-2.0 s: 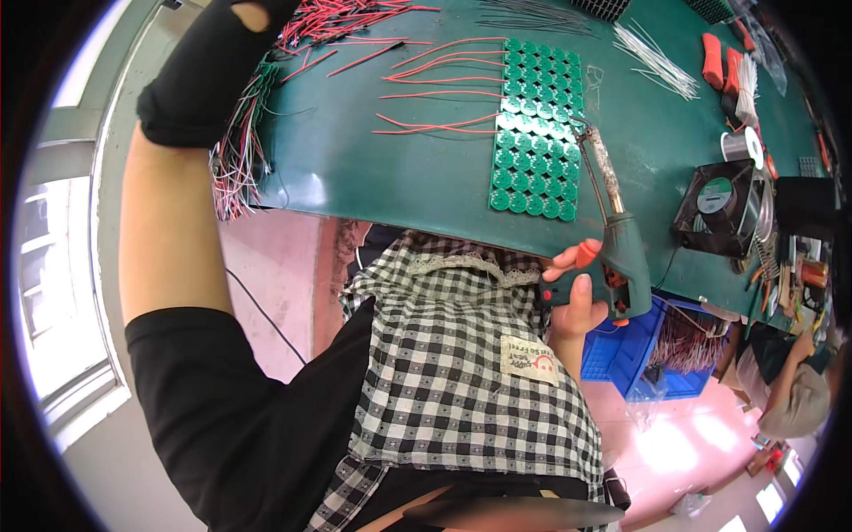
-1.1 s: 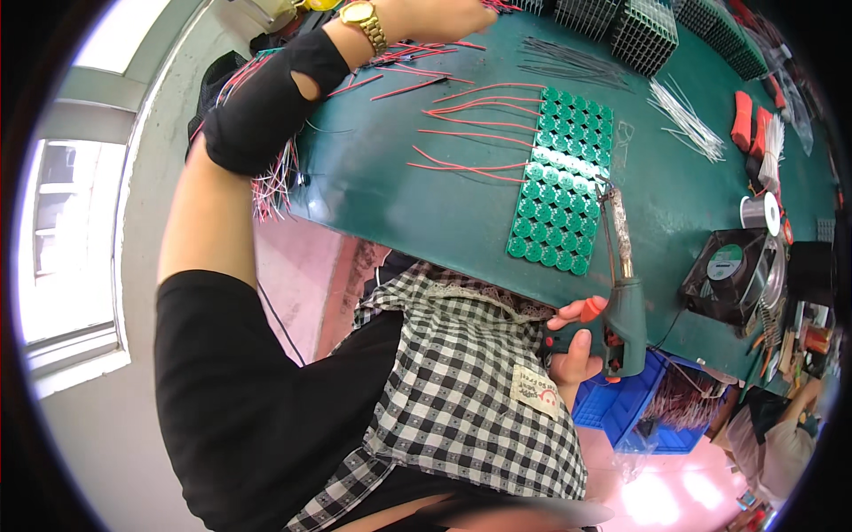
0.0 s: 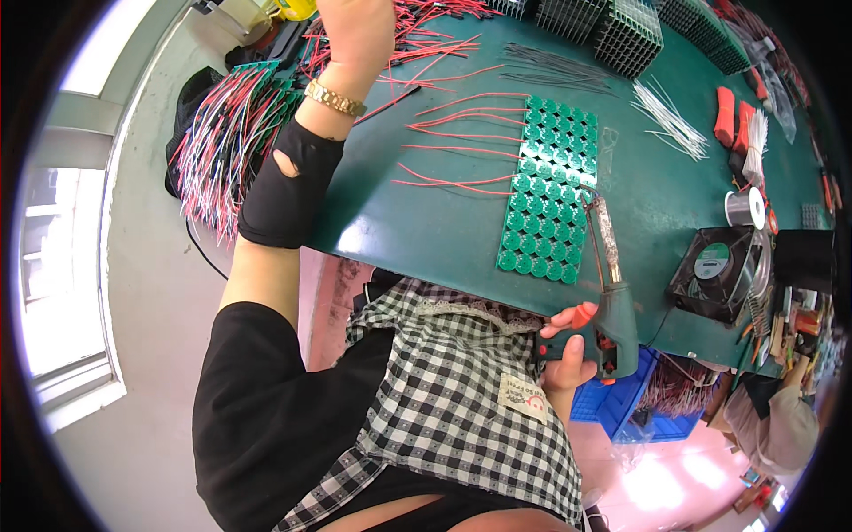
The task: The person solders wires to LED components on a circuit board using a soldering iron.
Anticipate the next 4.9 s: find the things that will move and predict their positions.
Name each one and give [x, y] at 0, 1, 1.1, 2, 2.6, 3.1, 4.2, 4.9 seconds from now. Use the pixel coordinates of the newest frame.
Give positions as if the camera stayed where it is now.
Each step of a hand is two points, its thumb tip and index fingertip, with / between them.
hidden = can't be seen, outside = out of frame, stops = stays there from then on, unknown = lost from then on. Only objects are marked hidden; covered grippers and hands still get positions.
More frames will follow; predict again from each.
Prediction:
green soldering gun: [615, 301] [622, 323] [620, 329] [580, 339] [582, 337] [599, 341] [591, 352] [594, 350]
small bunch of red wires: hidden [515, 203] [515, 204] [497, 208] [495, 209] [493, 210] [490, 226] [487, 223]
left hand: outside [490, 206]/[501, 199] [493, 204]/[502, 197] [504, 209]/[500, 202] [502, 211]/[500, 204] [500, 211]/[498, 204] [497, 230]/[496, 226] [498, 220]/[500, 215]
right hand: [575, 338]/[589, 302] [573, 349]/[592, 311] [570, 355]/[590, 316] [539, 371]/[546, 342] [538, 370]/[549, 340] [555, 369]/[573, 334] [545, 386]/[550, 355] [557, 381]/[571, 346]

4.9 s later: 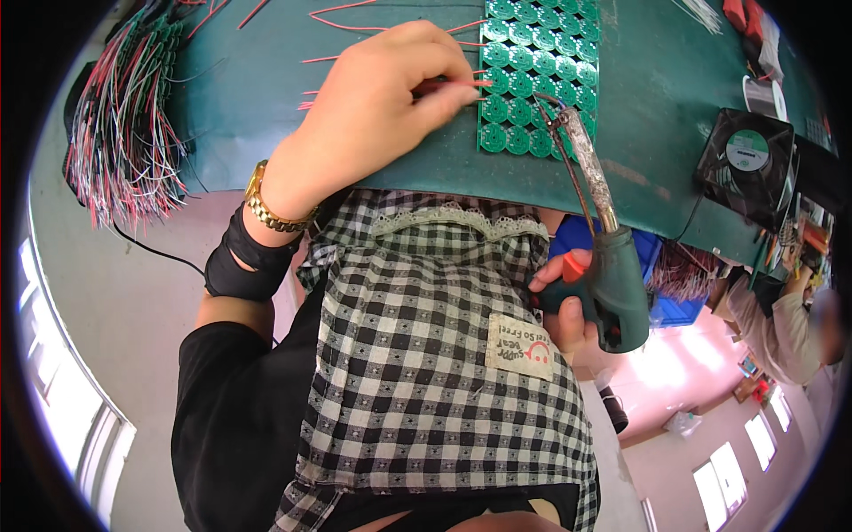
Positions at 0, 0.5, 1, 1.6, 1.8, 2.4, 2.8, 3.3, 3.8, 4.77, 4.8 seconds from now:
green soldering gun: [614, 253] [602, 267] [584, 266] [582, 266] [603, 273] [621, 269] [627, 252] [637, 211] [673, 219] [621, 224] [617, 221]
small bunch of red wires: [433, 88] [446, 124] [441, 132] [445, 126] [442, 124] [450, 117] [321, 134] stops
left hand: [456, 86]/[458, 77] [463, 121]/[466, 109] [454, 123]/[450, 122] [459, 126]/[456, 118] [461, 127]/[458, 118] [464, 120]/[461, 114] outside outside outside outside outside
right hand: [571, 298]/[582, 246] [563, 321]/[564, 267] [543, 314]/[543, 280] [539, 314]/[541, 280] [545, 319]/[551, 277] [571, 302]/[580, 257] [579, 287]/[598, 242] [596, 265]/[596, 215] [635, 267]/[630, 217] [572, 277]/[576, 218] [569, 276]/[573, 217]

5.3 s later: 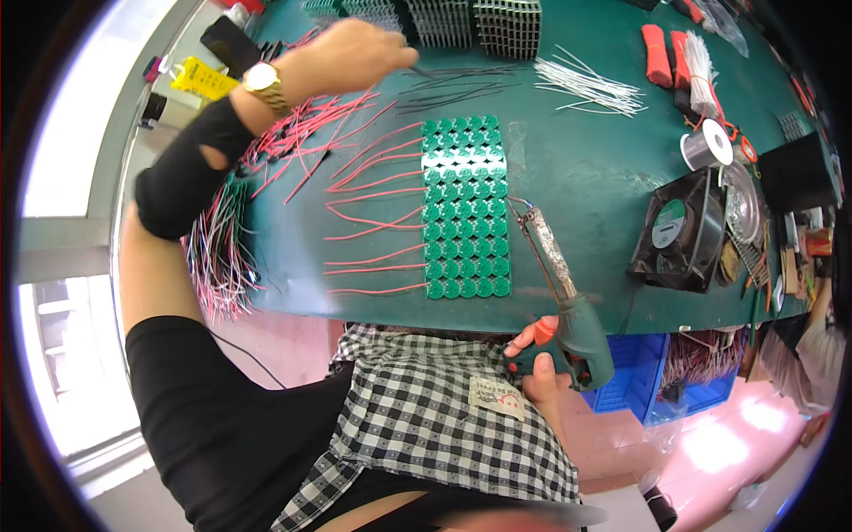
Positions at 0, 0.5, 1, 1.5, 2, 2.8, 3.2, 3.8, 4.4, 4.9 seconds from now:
green soldering gun: [576, 319] [580, 312] [606, 250] [584, 202] [554, 223] [572, 208] [571, 213] [554, 237] [553, 235] [594, 233]
bunch of black wires: [418, 69] [382, 82] [393, 111] [421, 153] [416, 151] [417, 146] [417, 147] [424, 160] stops
left hand: [384, 61]/[396, 55] [368, 102]/[365, 99] [409, 122]/[403, 120] [427, 164]/[423, 155] [417, 161]/[415, 153] [419, 157]/[416, 151] [423, 156]/[415, 151] [433, 167]/[425, 158] [432, 168]/[426, 159] [435, 160]/[429, 153]
right hand: [541, 358]/[547, 318] [545, 354]/[552, 314] [567, 329]/[570, 271] [556, 268]/[559, 227] [520, 286]/[532, 257] [533, 272]/[546, 237] [535, 279]/[549, 235] [522, 299]/[532, 269] [517, 299]/[525, 272] [557, 297]/[570, 253]

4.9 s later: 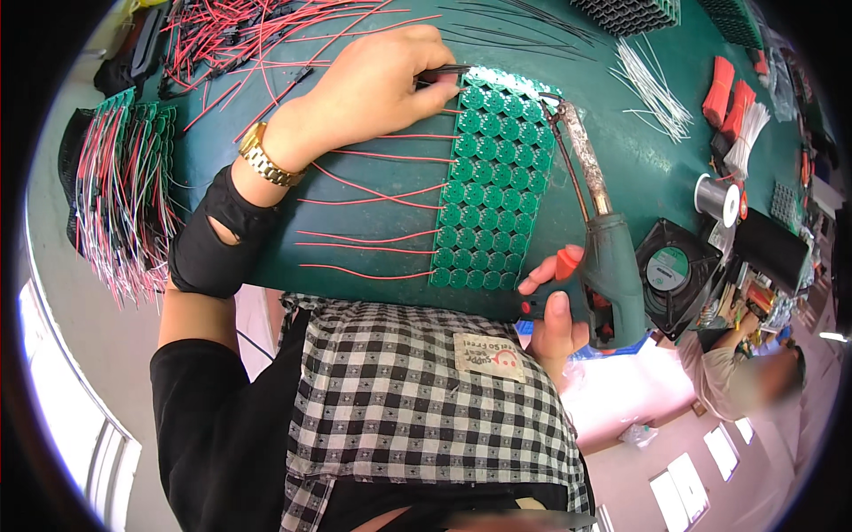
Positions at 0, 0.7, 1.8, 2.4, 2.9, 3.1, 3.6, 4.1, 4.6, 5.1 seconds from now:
green soldering gun: [608, 242] [570, 240] [543, 226] [587, 266] [555, 250] [552, 249] [544, 248] [566, 277] [544, 266] [540, 256]
bunch of black wires: [439, 72] [438, 98] [434, 95] [439, 89] [442, 110] [441, 105] [445, 106] [439, 102] [438, 91] [444, 111]
left hand: [450, 79]/[444, 67] [450, 109]/[442, 98] [438, 103]/[431, 92] [445, 101]/[434, 89] [445, 119]/[440, 106] [439, 115]/[438, 103] [439, 116]/[434, 103] [440, 112]/[434, 102] [441, 111]/[436, 92] [442, 125]/[441, 112]
right hand: [554, 295]/[572, 243] [524, 297]/[536, 246] [492, 287]/[497, 268] [533, 311]/[549, 257] [517, 304]/[526, 260] [513, 301]/[518, 265] [504, 302]/[508, 266] [520, 322]/[539, 275] [498, 315]/[513, 266] [494, 308]/[505, 271]

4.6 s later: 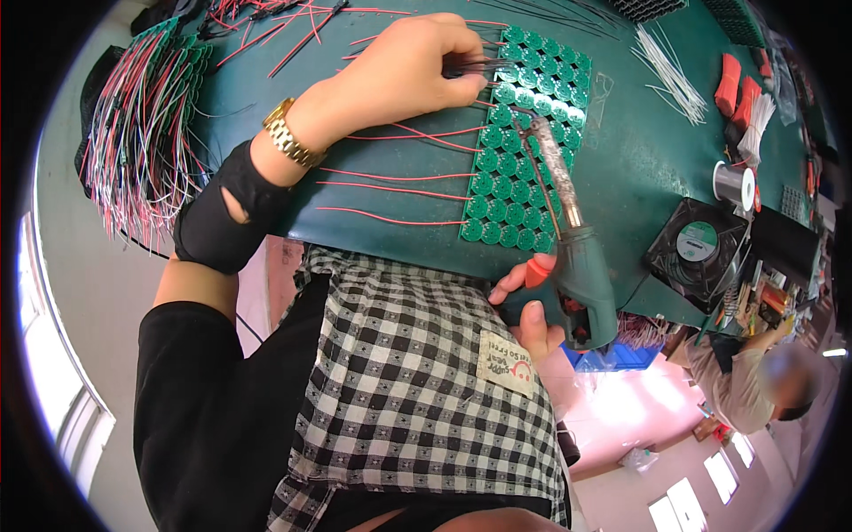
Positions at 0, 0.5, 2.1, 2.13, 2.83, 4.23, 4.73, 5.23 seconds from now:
green soldering gun: [579, 250] [574, 240] [583, 235] [580, 232] [587, 250] [595, 281] [565, 265] [558, 258]
bunch of black wires: [466, 66] [471, 87] [477, 85] [476, 85] [478, 86] [469, 70] [459, 111] [452, 111]
left hand: [468, 86]/[463, 69] [469, 101]/[468, 88] [472, 96]/[470, 84] [472, 97]/[469, 84] [476, 97]/[471, 86] [482, 71]/[477, 74] [465, 121]/[457, 111] [448, 125]/[442, 115]
right hand: [532, 306]/[544, 254] [527, 300]/[535, 260] [534, 297]/[544, 251] [534, 295]/[543, 250] [536, 305]/[551, 253] [545, 325]/[566, 275] [516, 312]/[528, 266] [511, 311]/[512, 283]

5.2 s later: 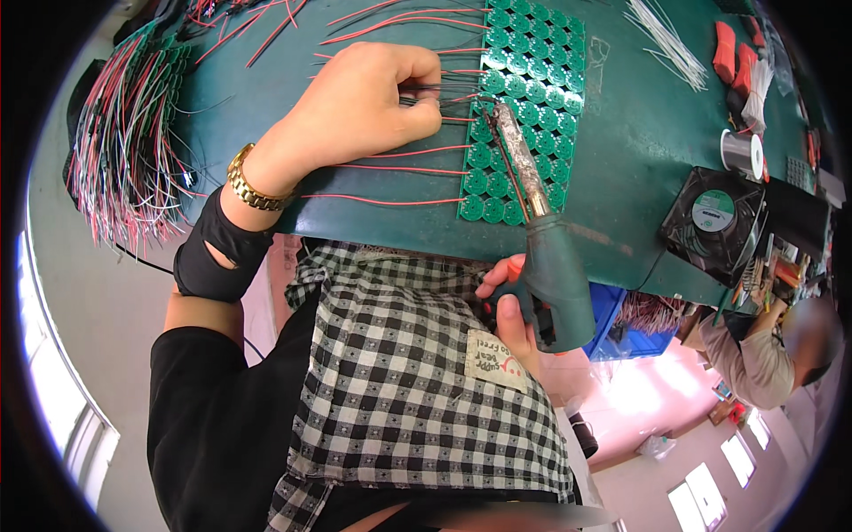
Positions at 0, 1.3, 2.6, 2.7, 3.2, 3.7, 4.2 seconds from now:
green soldering gun: [550, 239] [589, 282] [550, 267] [563, 273] [575, 277] [574, 294] [557, 288]
bunch of black wires: [422, 90] [414, 63] [446, 100] [447, 97] [443, 101] [438, 133] [436, 140]
left hand: [419, 105]/[412, 96] [433, 75]/[430, 69] [454, 110]/[444, 96] [456, 108]/[447, 94] [455, 107]/[446, 92] [462, 141]/[456, 129] [440, 144]/[430, 141]
right hand: [500, 299]/[502, 269] [536, 322]/[547, 274] [503, 319]/[514, 271] [508, 317]/[521, 275] [527, 320]/[543, 268] [524, 332]/[538, 286] [514, 325]/[514, 299]

